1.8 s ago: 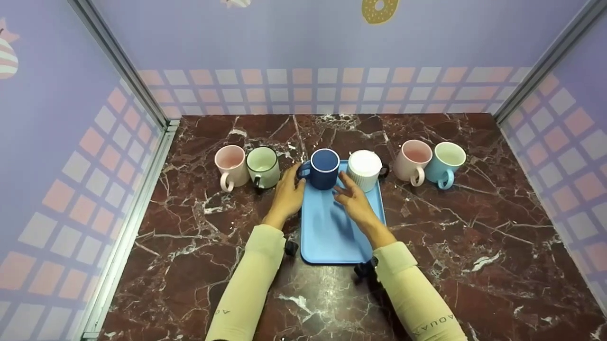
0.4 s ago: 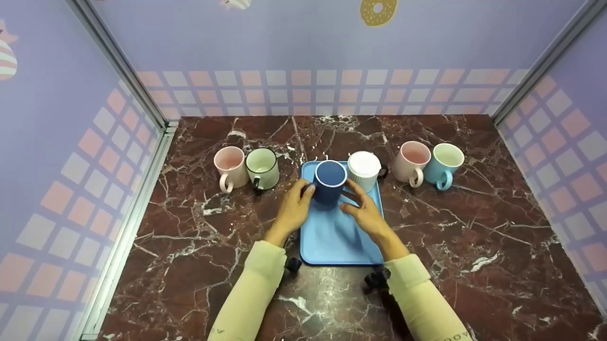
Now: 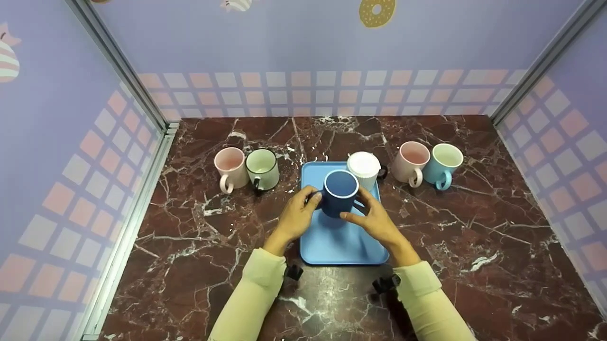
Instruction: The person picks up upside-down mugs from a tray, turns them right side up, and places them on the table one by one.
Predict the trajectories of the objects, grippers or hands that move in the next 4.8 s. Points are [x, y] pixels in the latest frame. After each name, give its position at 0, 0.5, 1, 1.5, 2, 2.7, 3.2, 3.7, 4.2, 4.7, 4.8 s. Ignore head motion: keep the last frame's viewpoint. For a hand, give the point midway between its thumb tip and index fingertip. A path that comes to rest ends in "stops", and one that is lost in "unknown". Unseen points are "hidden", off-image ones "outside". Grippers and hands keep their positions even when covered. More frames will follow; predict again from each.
dark blue mug: [339, 193] [347, 208] stops
left hand: [319, 193] [322, 202] [325, 203] [323, 201] [324, 217] [324, 220] [325, 219] [325, 217] [324, 214] [324, 209] [324, 207]
right hand: [341, 195] [344, 206] [343, 207] [344, 205] [345, 203] [345, 202] [356, 199] [358, 201] [349, 209] stops

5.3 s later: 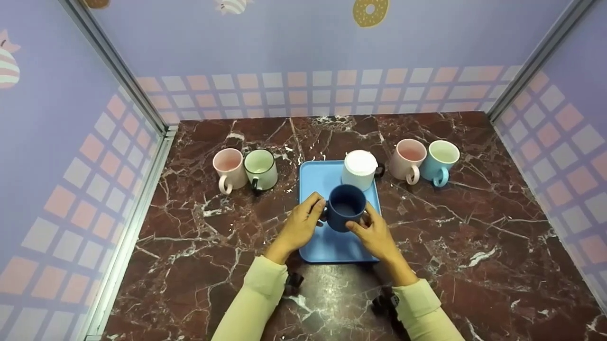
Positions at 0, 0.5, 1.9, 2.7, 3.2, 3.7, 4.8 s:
dark blue mug: [345, 207] [341, 206] [294, 207] [237, 205] [237, 200] [237, 197] [237, 193]
left hand: [322, 202] [317, 202] [274, 211] [226, 217] [227, 212] [227, 208] [224, 201]
right hand: [345, 207] [351, 208] [378, 226] stops

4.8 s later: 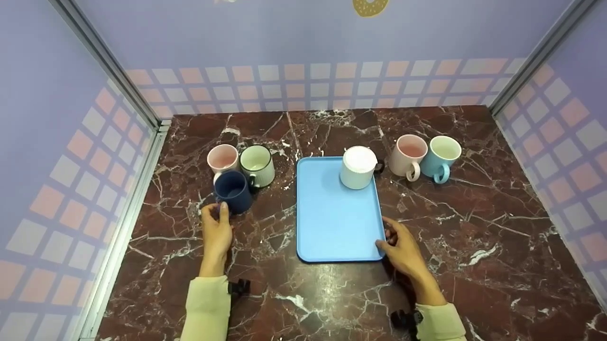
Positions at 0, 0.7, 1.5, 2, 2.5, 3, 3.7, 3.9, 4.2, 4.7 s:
white ribbed mug with black rim and handle: [358, 168] [358, 168] [358, 168] [358, 168] [359, 169] [360, 179] [360, 184] [359, 186] [357, 191] [349, 205]
left hand: [220, 200] [262, 207] [325, 185] [337, 169] [344, 167] [351, 175] [353, 179] [352, 180] [349, 183] [343, 199]
right hand: [376, 225] [384, 218] [387, 183] [382, 168] [379, 168] [379, 174] [381, 177] [381, 178] [377, 183] [372, 195]

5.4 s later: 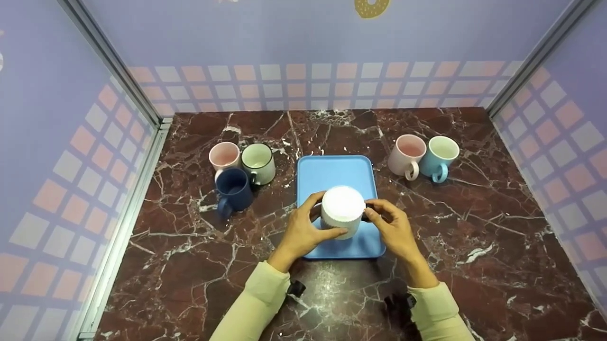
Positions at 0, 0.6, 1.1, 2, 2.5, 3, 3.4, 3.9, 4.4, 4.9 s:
left hand: [336, 208] [335, 207] [333, 211] [334, 215] [333, 210] [332, 203] [331, 194] [342, 208] stops
right hand: [362, 204] [362, 203] [365, 199] [367, 205] [365, 221] [365, 217] [365, 213] [369, 208] stops

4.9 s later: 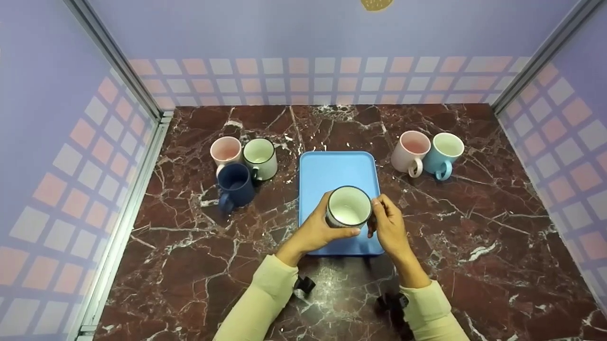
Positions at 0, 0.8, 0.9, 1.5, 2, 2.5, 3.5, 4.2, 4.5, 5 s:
white ribbed mug with black rim and handle: [348, 208] [348, 212] [350, 212] [362, 211] [371, 209] [382, 207] [423, 192] [434, 188] stops
left hand: [348, 208] [346, 211] [344, 211] [310, 204] [298, 204] stops
right hand: [368, 203] [371, 206] [373, 206] [385, 207] [395, 206] [407, 206] [439, 202] [443, 199] [444, 197] [446, 195]

